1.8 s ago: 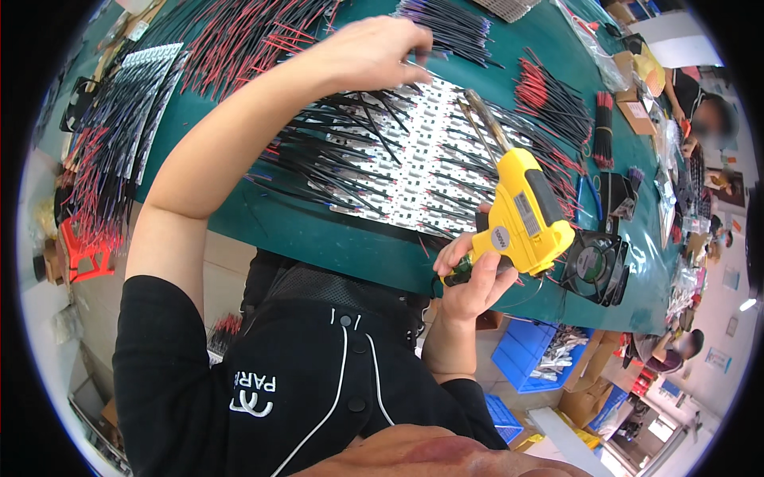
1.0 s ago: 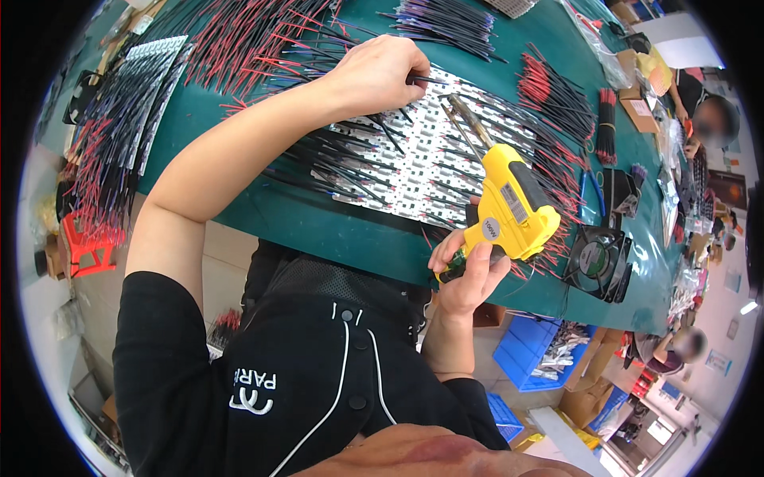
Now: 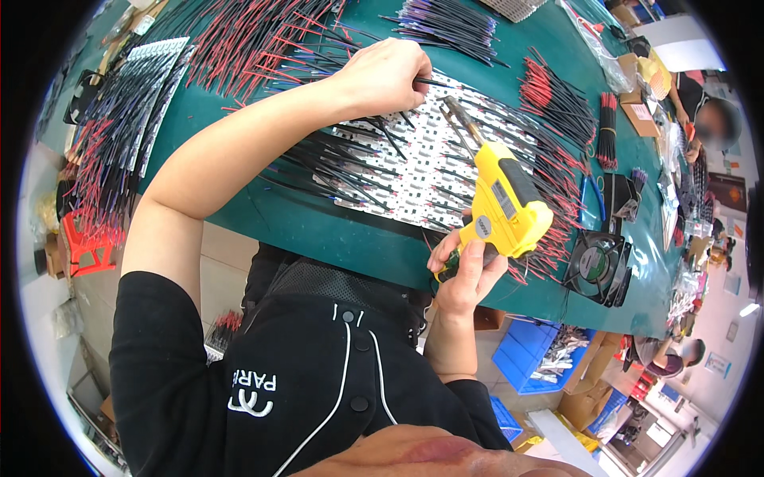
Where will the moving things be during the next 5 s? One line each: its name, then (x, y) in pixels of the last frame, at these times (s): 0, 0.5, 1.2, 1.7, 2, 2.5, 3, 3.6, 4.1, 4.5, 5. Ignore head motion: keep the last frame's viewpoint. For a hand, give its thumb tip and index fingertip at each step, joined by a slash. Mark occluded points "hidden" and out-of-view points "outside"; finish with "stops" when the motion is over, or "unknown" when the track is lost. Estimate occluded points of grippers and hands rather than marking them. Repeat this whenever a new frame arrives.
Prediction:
yellow soldering gun: (501, 194) (499, 193) (502, 193) (496, 198) (491, 197) (520, 212) (537, 229) (526, 231) (517, 224) (500, 217) (489, 212)
small bunch of black wires: (424, 81) (422, 82) (422, 84) (426, 81) (426, 81) (432, 83) (429, 89) (425, 97) (415, 96) (424, 85) (427, 84)
left hand: (417, 95)/(411, 86) (418, 95)/(413, 86) (417, 98)/(415, 88) (417, 95)/(418, 85) (420, 95)/(421, 84) (420, 92)/(419, 83) (428, 1)/outside (424, 110)/(422, 86) (418, 108)/(415, 95) stops
right hand: (478, 238)/(471, 211) (465, 238)/(467, 221) (477, 238)/(469, 212) (472, 245)/(465, 221) (469, 242)/(459, 221) (492, 252)/(486, 213) (514, 271)/(499, 222) (505, 271)/(490, 224) (494, 267)/(483, 220) (476, 263)/(469, 227) (465, 256)/(458, 231)

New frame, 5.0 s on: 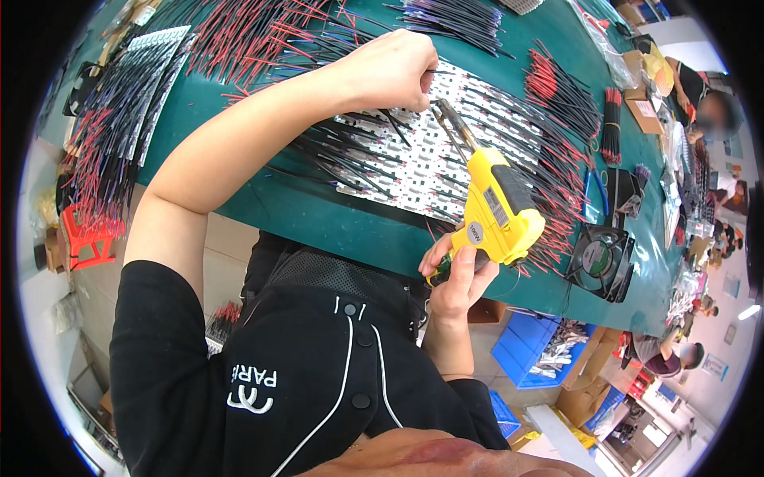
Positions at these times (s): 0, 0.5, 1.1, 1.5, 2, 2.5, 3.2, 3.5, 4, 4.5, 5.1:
yellow soldering gun: (493, 202) (514, 210) (492, 208) (491, 208) (522, 231) (521, 233) (497, 228) (490, 224) (511, 231) (495, 226) (497, 230)
left hand: (417, 96)/(414, 84) (418, 94)/(414, 84) (415, 95)/(415, 85) (415, 99)/(413, 87) (423, 87)/(418, 80) (423, 114)/(418, 109) (411, 114)/(410, 103) (412, 115)/(411, 103) (412, 111)/(412, 100) stops
right hand: (468, 245)/(461, 220) (482, 255)/(483, 216) (469, 253)/(458, 229) (465, 255)/(462, 220) (493, 272)/(485, 225) (495, 273)/(486, 227) (471, 272)/(459, 242) (465, 267)/(455, 239) (482, 274)/(481, 230) (468, 270)/(461, 239) (469, 273)/(465, 238)

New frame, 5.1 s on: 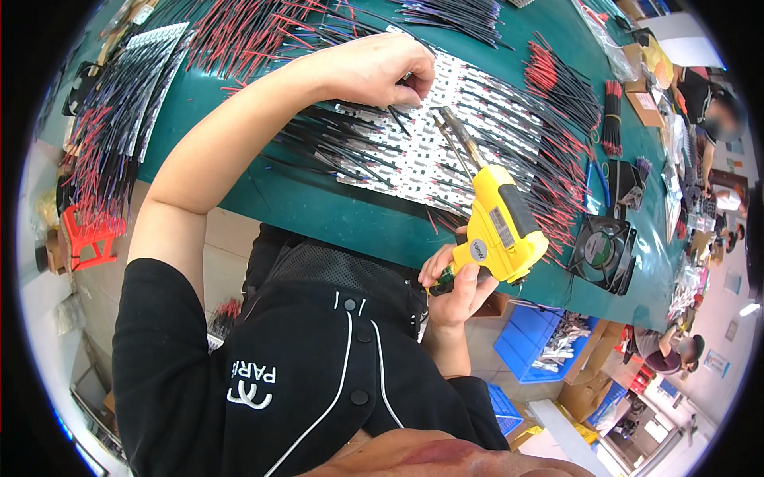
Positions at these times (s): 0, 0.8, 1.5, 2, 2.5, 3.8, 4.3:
yellow soldering gun: (499, 219) (500, 223) (492, 218) (531, 234) (553, 250) (556, 264) (569, 262)
left hand: (415, 98)/(412, 87) (416, 106)/(414, 96) (422, 107)/(409, 101) (398, 94)/(397, 86) (434, 31)/(453, 16) outside outside
right hand: (472, 262)/(467, 228) (471, 266)/(467, 232) (464, 262)/(459, 230) (502, 274)/(495, 226) (512, 280)/(532, 253) (522, 299)/(527, 258) (542, 296)/(542, 250)

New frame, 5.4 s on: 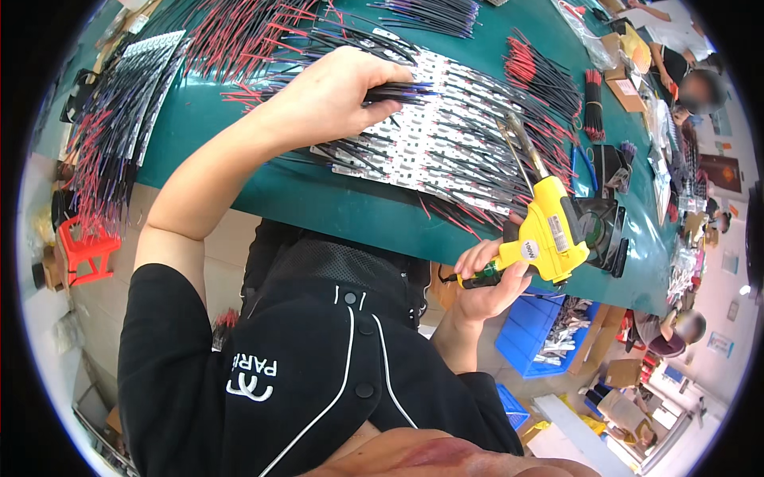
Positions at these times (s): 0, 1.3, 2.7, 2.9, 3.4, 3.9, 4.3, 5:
yellow soldering gun: (552, 225) (525, 244) (484, 211) (496, 223) (477, 219) (497, 227) (477, 218) (498, 228)
bundle of purple-tipped black wires: (388, 92) (394, 71) (412, 91) (412, 91) (409, 91) (409, 93) (410, 95) (391, 69)
left hand: (398, 103)/(407, 83) (400, 87)/(402, 66) (400, 105)/(396, 89) stops
right hand: (526, 263)/(518, 219) (500, 283)/(488, 236) (457, 256)/(453, 224) (468, 264)/(466, 225) (450, 262)/(448, 234) (469, 266)/(468, 225) (454, 258)/(455, 219) (474, 267)/(470, 226)

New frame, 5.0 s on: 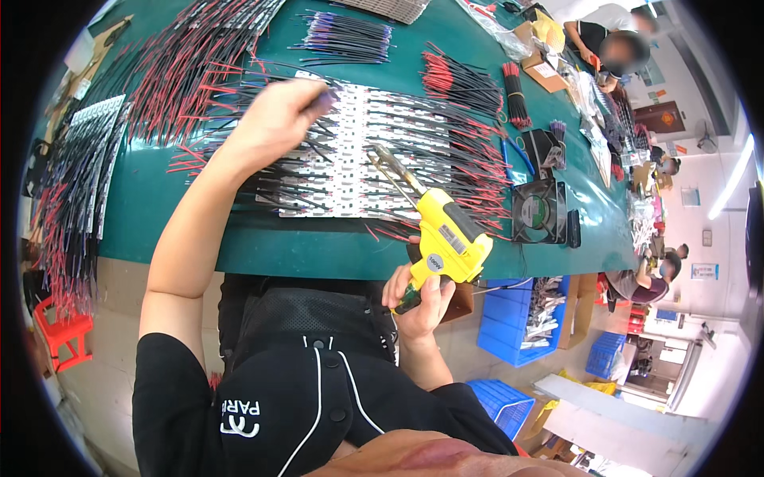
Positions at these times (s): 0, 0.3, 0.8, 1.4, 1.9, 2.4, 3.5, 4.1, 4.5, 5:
yellow soldering gun: (445, 231) (465, 238) (446, 247) (429, 240) (425, 239) (424, 235) (424, 239) (436, 246) (426, 247) (424, 246)
bundle of purple-tipped black wires: (316, 105) (225, 64) (330, 137) (337, 146) stops
left hand: (330, 104)/(323, 96) (267, 37)/(263, 28) (333, 153)/(327, 135) (332, 159)/(330, 136) (330, 161)/(328, 141) (331, 162)/(328, 143) (331, 157)/(326, 142) (330, 159)/(326, 142) (328, 157)/(328, 140) (330, 160)/(331, 138)
right hand: (431, 274)/(419, 237) (453, 280)/(432, 241) (431, 291)/(417, 250) (414, 286)/(403, 261) (410, 284)/(400, 261) (409, 282)/(403, 251) (408, 285)/(400, 263) (419, 293)/(411, 253) (410, 293)/(402, 267) (410, 289)/(401, 264)

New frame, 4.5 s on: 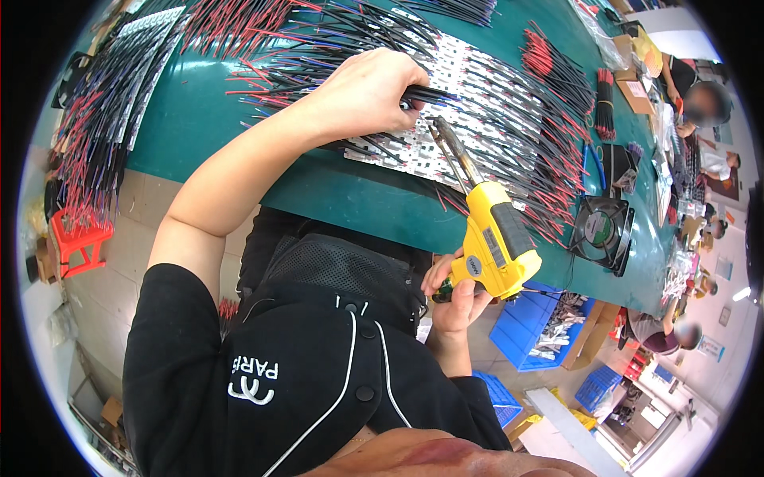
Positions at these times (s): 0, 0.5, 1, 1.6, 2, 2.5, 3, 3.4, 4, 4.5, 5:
yellow soldering gun: (493, 235) (491, 234) (500, 238) (489, 230) (499, 239) (487, 236) (517, 239) (522, 249) (536, 258) stops
bundle of purple-tipped black wires: (420, 94) (423, 98) (422, 98) (422, 100) (422, 99) (421, 99) (426, 94) (410, 58) (213, 77) (187, 78) (268, 66)
left hand: (409, 109)/(412, 91) (410, 112)/(416, 89) (410, 113)/(414, 89) (411, 114)/(412, 93) (412, 113)/(411, 94) (412, 113)/(413, 91) (417, 109)/(416, 90) (417, 67)/(412, 55) (232, 61)/(238, 53) (193, 64)/(211, 56) (308, 63)/(310, 47)
right hand: (466, 282)/(460, 248) (467, 277)/(459, 245) (471, 283)/(465, 242) (461, 273)/(458, 239) (468, 282)/(469, 233) (460, 280)/(455, 247) (488, 285)/(475, 246) (492, 290)/(482, 254) (508, 297)/(497, 257) (506, 302)/(493, 258) (506, 299)/(490, 246)

